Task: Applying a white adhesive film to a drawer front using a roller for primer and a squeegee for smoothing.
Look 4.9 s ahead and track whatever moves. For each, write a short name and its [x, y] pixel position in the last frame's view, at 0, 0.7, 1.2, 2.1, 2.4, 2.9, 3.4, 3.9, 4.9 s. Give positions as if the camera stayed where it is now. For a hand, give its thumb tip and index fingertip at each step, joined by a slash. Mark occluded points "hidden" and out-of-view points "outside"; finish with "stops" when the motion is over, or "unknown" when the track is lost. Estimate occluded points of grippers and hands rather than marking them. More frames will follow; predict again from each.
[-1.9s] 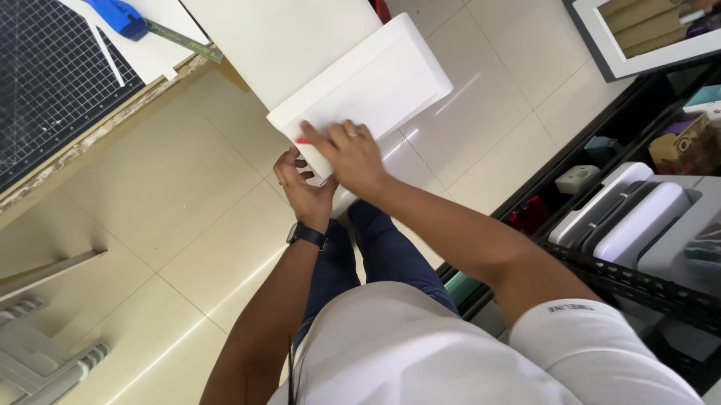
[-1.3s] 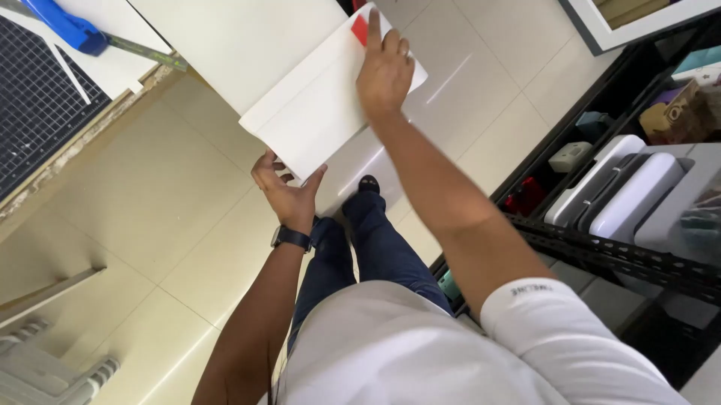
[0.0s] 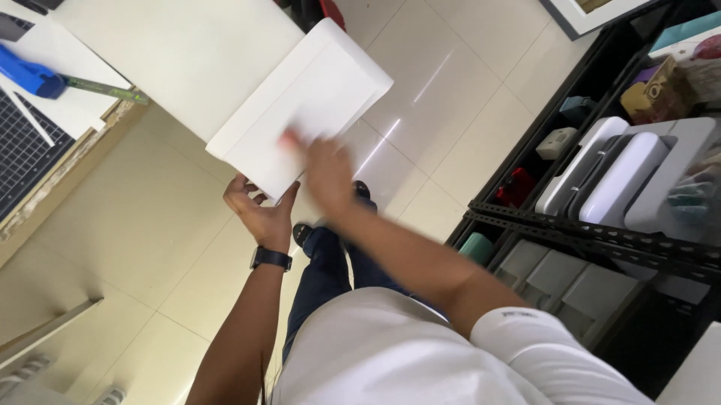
red squeegee: [288, 141] [360, 93] [369, 91] [361, 94] [363, 95] [349, 76] [316, 51] [303, 64] [327, 42]
white film sheet: [301, 108] [283, 115] [282, 125] [285, 126] [285, 127] [285, 125] [286, 122] [284, 130] [286, 124]
left hand: [293, 180]/[244, 173] [316, 138]/[318, 114] [330, 87]/[337, 46] [344, 138]/[323, 100] [343, 136]/[321, 98] [342, 135]/[321, 97] [341, 135]/[320, 100] stops
right hand: [313, 143]/[314, 138] [361, 108]/[364, 91] [383, 86]/[372, 81] [370, 83]/[361, 84] [373, 85]/[364, 83] [365, 72]/[358, 74] [339, 43]/[324, 45] [315, 59]/[306, 53] [339, 47]/[334, 37]

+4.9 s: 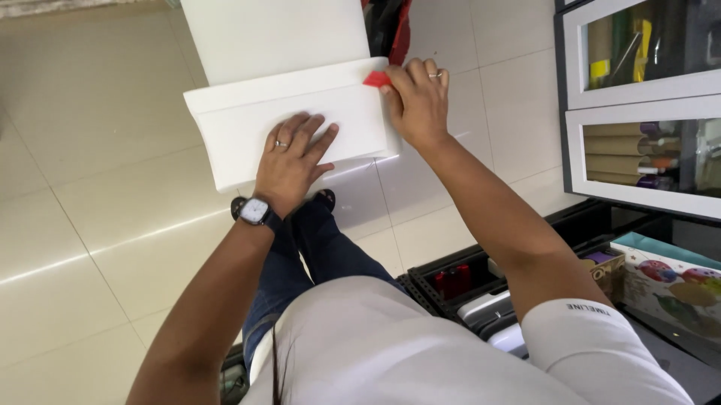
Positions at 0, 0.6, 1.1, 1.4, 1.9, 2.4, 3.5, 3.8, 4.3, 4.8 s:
red squeegee: [377, 80] [375, 87] [372, 120] [371, 113] [363, 145] [313, 160] [371, 93] [371, 91] [313, 111] [402, 91]
left hand: [333, 163]/[337, 128] [332, 166]/[336, 130] [332, 164]/[335, 131] [333, 164]/[335, 131] [326, 165]/[329, 131] [298, 172]/[298, 134] [283, 177]/[273, 134] stops
right hand: [385, 92]/[386, 81] [384, 100]/[386, 92] [380, 120]/[379, 113] [377, 127]/[378, 117] [362, 162]/[367, 149] [331, 170]/[335, 160] [365, 114]/[370, 100] [362, 113]/[368, 103] [321, 127]/[328, 117] [390, 110]/[403, 103]

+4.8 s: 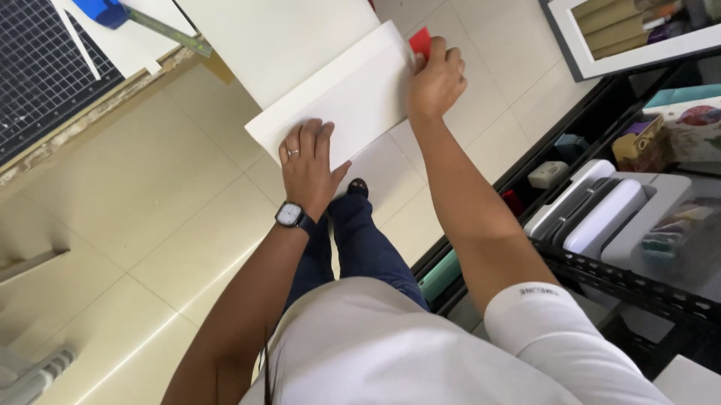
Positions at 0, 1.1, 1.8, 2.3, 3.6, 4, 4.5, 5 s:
red squeegee: [420, 43] [372, 61] [316, 99] [419, 79] [329, 116] [279, 125] [303, 155] [309, 162]
left hand: [347, 164]/[330, 129] [300, 176]/[274, 143] [286, 175]/[266, 142] [282, 155]/[273, 138] [265, 162]/[266, 145] [256, 168]/[266, 148] [256, 169]/[268, 148] [260, 170]/[272, 150]
right hand: [415, 65]/[425, 53] [374, 84]/[369, 68] [332, 114]/[324, 97] [413, 103]/[417, 88] [352, 119]/[351, 109] [293, 128]/[292, 125] [310, 148]/[310, 145] [320, 157]/[319, 158]

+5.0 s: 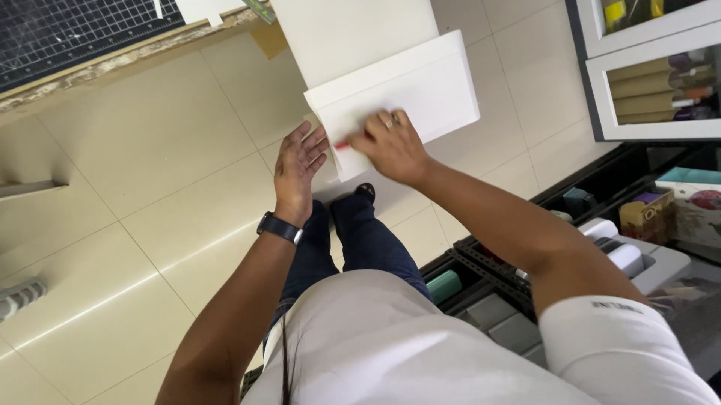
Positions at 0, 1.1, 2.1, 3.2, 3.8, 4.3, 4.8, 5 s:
red squeegee: [342, 145] [342, 101] [426, 105] [352, 17] stops
white film sheet: [394, 104] [393, 106] [391, 105] [403, 94] [393, 107] [386, 118] [410, 101] [400, 97]
left hand: [294, 141]/[307, 125] [328, 140]/[318, 127] [310, 136]/[319, 127] [408, 152]/[415, 118] [452, 113]/[449, 68] [461, 110]/[451, 67] [358, 133]/[335, 113] [341, 140]/[318, 122]
right hand: [355, 142]/[353, 143] [358, 119]/[359, 89] [425, 127]/[433, 101] [433, 100]/[459, 68] [445, 19]/[427, 55] [427, 55]/[417, 88] [482, 51]/[477, 64] [488, 47]/[483, 63]

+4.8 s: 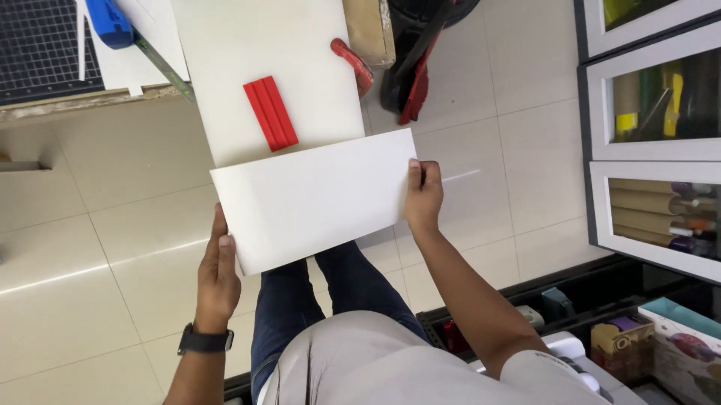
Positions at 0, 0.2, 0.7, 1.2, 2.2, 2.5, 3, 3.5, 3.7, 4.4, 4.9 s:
white film sheet: [315, 200] [310, 193] [313, 193] [312, 192] [287, 206] [289, 197] [288, 194] stops
left hand: [221, 237]/[217, 205] [227, 228]/[211, 203] [308, 214]/[282, 180] [375, 200]/[366, 162] [255, 230]/[243, 189] [270, 261]/[278, 203] [259, 231]/[280, 206] [258, 230]/[280, 207] stops
right hand: [417, 160]/[415, 169] [418, 160]/[414, 172] [426, 163]/[416, 173] [413, 168]/[412, 172] outside outside outside outside outside outside outside

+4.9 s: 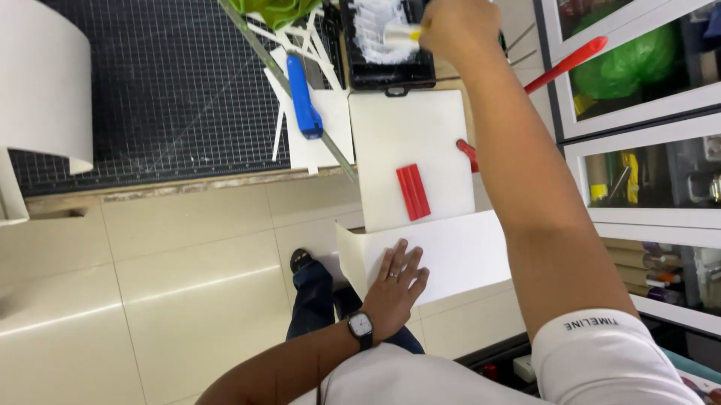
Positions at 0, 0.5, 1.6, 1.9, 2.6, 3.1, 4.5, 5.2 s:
white film sheet: [428, 259] [445, 260] [312, 274] [307, 269] [317, 282] [320, 270] [323, 264] [319, 258]
beige drawer box: hidden hidden [417, 249] [422, 250] [439, 270] [437, 263] [437, 261] [434, 251]
yellow-handled mini roller: [412, 35] [615, 146] [524, 292] [497, 310] [434, 318] [403, 331] [395, 338] [394, 336]
left hand: [396, 291]/[425, 274] [437, 298]/[443, 264] [381, 298]/[350, 285] [384, 298]/[355, 288] [395, 307]/[363, 290] [391, 296]/[361, 273] [388, 298]/[360, 274] [387, 291]/[363, 274]
right hand: [427, 35]/[426, 33] [609, 164]/[630, 140] [529, 315]/[529, 300] [504, 334]/[503, 316] [441, 346]/[439, 327] [411, 358]/[408, 336] [406, 358]/[401, 341] [408, 370]/[403, 350]

